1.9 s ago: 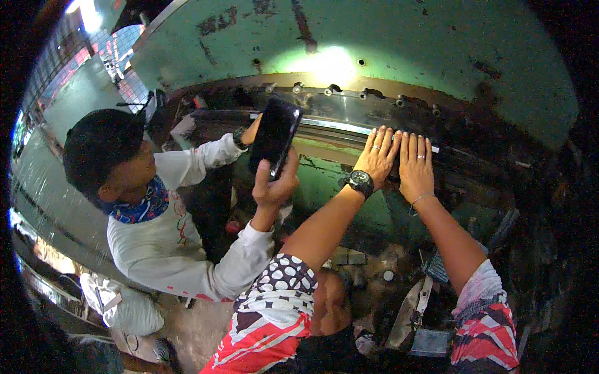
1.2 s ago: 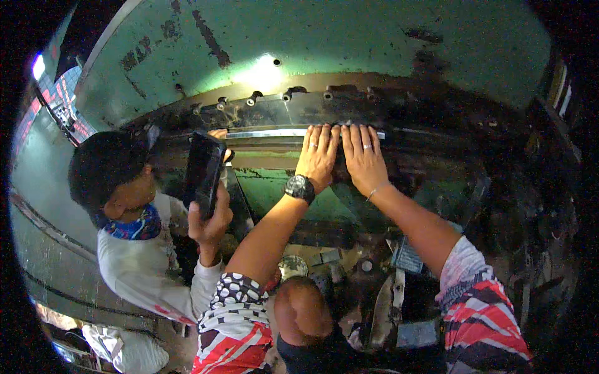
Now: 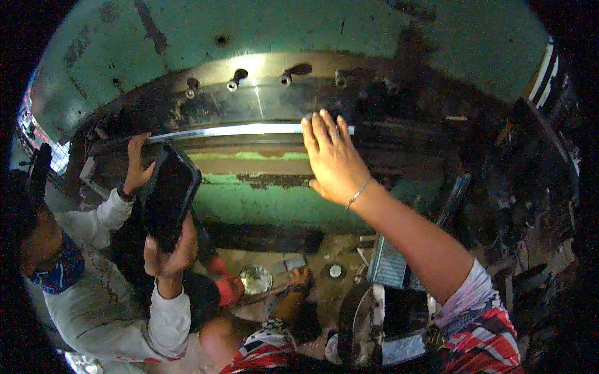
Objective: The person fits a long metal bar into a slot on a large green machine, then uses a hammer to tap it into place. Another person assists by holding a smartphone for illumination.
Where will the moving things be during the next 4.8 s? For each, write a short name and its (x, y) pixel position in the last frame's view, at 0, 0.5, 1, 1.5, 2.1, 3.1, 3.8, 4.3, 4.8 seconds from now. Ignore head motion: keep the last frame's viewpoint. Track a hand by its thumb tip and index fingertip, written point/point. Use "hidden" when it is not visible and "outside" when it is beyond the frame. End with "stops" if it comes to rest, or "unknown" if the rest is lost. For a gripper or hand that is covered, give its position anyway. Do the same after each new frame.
dark mallet hammer with wooden handle: (279, 289) (287, 219) (337, 135) (351, 133) (360, 117) (320, 115) (294, 75) (287, 64) (301, 96)
long shiny metal bar: (251, 128) (229, 122) stops
left hand: (320, 281)/(315, 261) (311, 229)/(270, 201) (267, 171)/(259, 160) (283, 180)/(278, 169) (275, 180)/(270, 169) (261, 176)/(258, 165) (243, 178)/(237, 167) (237, 174)/(229, 163) (235, 167)/(229, 158)
right hand: (312, 176)/(309, 124) (316, 184)/(326, 144) (339, 201)/(355, 176) (360, 184)/(377, 158) (368, 186)/(386, 153) (333, 183)/(351, 156) (308, 141)/(330, 122) (302, 130)/(327, 109) (300, 134)/(318, 131)

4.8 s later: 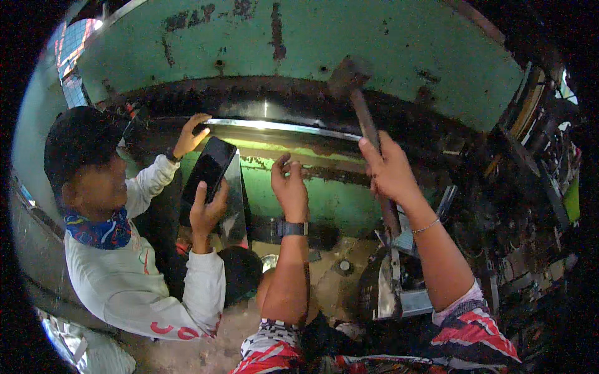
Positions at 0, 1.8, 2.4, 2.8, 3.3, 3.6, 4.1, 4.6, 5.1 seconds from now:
dark mallet hammer with wooden handle: (365, 116) (332, 269) (339, 271) (340, 272) (322, 251) (344, 206) (329, 156) (341, 124) (355, 104)
left hand: (293, 161)/(286, 154) (261, 167)/(250, 159) (319, 195)/(314, 189) (326, 272)/(318, 267) (303, 241)/(296, 228) (281, 187)/(275, 143) (261, 180)/(245, 170) (280, 180)/(273, 170) (277, 176)/(271, 167)
right hand: (360, 142)/(367, 144) (388, 205)/(367, 211) (418, 226)/(378, 222) (454, 252)/(439, 237) (430, 230)/(424, 212) (348, 236)/(349, 190) (335, 199)/(345, 183) (353, 161)/(364, 158) (361, 151)/(371, 150)

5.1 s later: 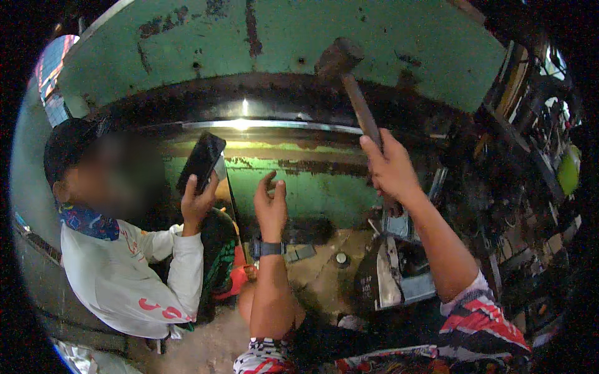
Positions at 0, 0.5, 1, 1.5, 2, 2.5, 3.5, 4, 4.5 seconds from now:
dark mallet hammer with wooden handle: (358, 101) (332, 105) (370, 126) (331, 50) (322, 29) (301, 40) (244, 83) (227, 76) (252, 86)
left hand: (279, 177)/(272, 168) (271, 176)/(264, 168) (273, 174)/(267, 166) (273, 179)/(266, 171) (266, 171)/(261, 163) (261, 169)/(257, 162) (239, 173)/(235, 166) (237, 176)/(232, 169) (236, 178)/(231, 171)
right hand: (364, 148)/(373, 146) (346, 150)/(359, 149) (370, 165)/(380, 167) (336, 109)/(345, 114) (316, 90)/(336, 87) (315, 95)/(328, 104) (274, 121)/(291, 121) (262, 108)/(278, 118) (277, 115)/(295, 131)

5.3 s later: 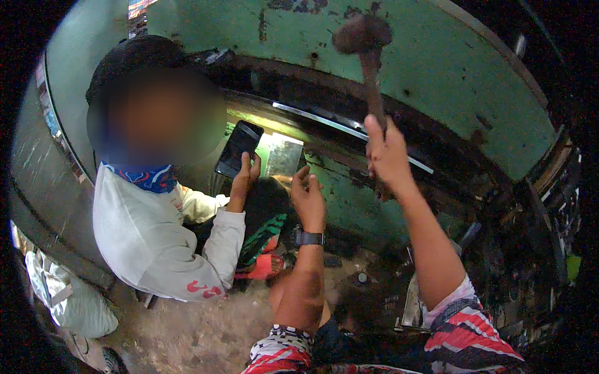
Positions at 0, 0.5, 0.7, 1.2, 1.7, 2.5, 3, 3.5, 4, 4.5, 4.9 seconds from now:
dark mallet hammer with wooden handle: (372, 79) (367, 53) (347, 133) (334, 124) (386, 97) (461, 187) (431, 139) (415, 142) (415, 157) (380, 227) (336, 285)
left hand: (312, 175)/(308, 168) (310, 175)/(307, 168) (327, 178)/(323, 170) (315, 172)/(308, 164) (322, 175)/(317, 167) (369, 192)/(366, 184) (364, 186)/(362, 180) (365, 187)/(363, 181) (374, 190)/(373, 184) (361, 185)/(359, 176) (368, 192)/(364, 184)
right hand: (365, 123)/(369, 132) (355, 102)/(366, 105) (353, 153)/(361, 150) (338, 152)/(346, 156) (391, 135)/(393, 149) (463, 218)/(459, 221) (437, 174)/(439, 170) (420, 178)/(425, 175) (425, 184)/(432, 183) (379, 259)/(383, 258) (326, 291)/(331, 288)

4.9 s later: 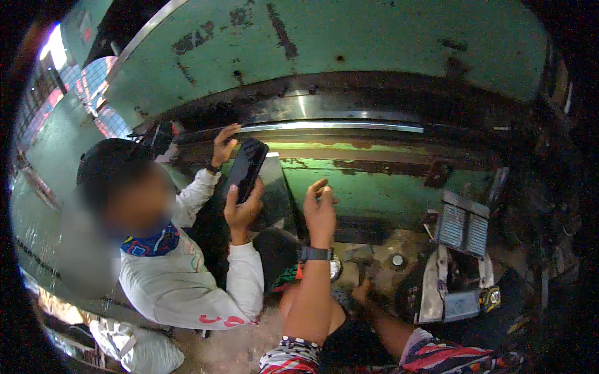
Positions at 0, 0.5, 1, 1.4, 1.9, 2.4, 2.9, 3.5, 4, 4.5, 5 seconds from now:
dark mallet hammer with wooden handle: (354, 278) (367, 282) (367, 282) (367, 282) (367, 282) (367, 282) (367, 282) hidden hidden hidden hidden
thin silver chain bracelet: hidden hidden hidden (456, 236) (447, 222) (443, 226) (444, 218) (444, 209) (467, 207) (473, 214) (474, 214)
left hand: (326, 188)/(323, 180) (332, 182)/(328, 175) (358, 144)/(354, 138) (358, 152)/(355, 149) (400, 162)/(397, 162) (446, 199)/(442, 191) (445, 197)/(443, 192) (446, 188)/(442, 185) (464, 195)/(463, 192) (473, 214)/(473, 203) (472, 215)/(468, 203)
right hand: (344, 287)/(350, 281) (339, 303)/(345, 290) (488, 183)/(493, 171) (464, 244)/(476, 210) (450, 256)/(448, 240) (453, 254)/(454, 233) (456, 252)/(456, 232) (454, 235)/(455, 231) (477, 218)/(473, 211) stops

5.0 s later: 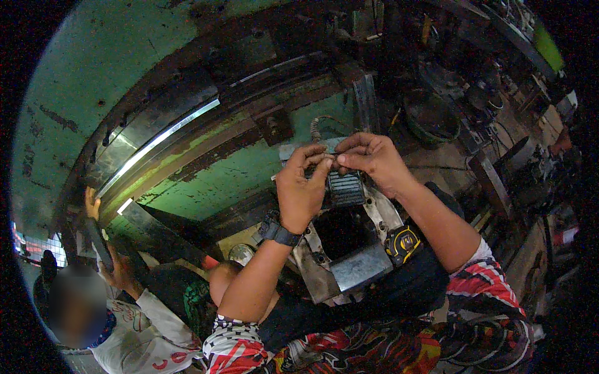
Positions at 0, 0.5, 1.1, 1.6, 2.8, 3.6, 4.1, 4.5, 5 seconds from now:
left hand: (330, 162)/(321, 149) (325, 158)/(314, 146) (324, 157)/(313, 146) (328, 156)/(320, 144) (321, 171)/(318, 153) (361, 318)/(362, 309) (387, 316)/(384, 314) (408, 311)/(408, 304) (405, 311)/(405, 303)
right hand: (340, 160)/(339, 151) (336, 165)/(334, 153) (334, 165)/(331, 153) (337, 157)/(338, 151) (400, 159)/(387, 169) (423, 293)/(422, 288) (401, 321)/(392, 314) (434, 322)/(427, 317) (426, 317)/(422, 313)

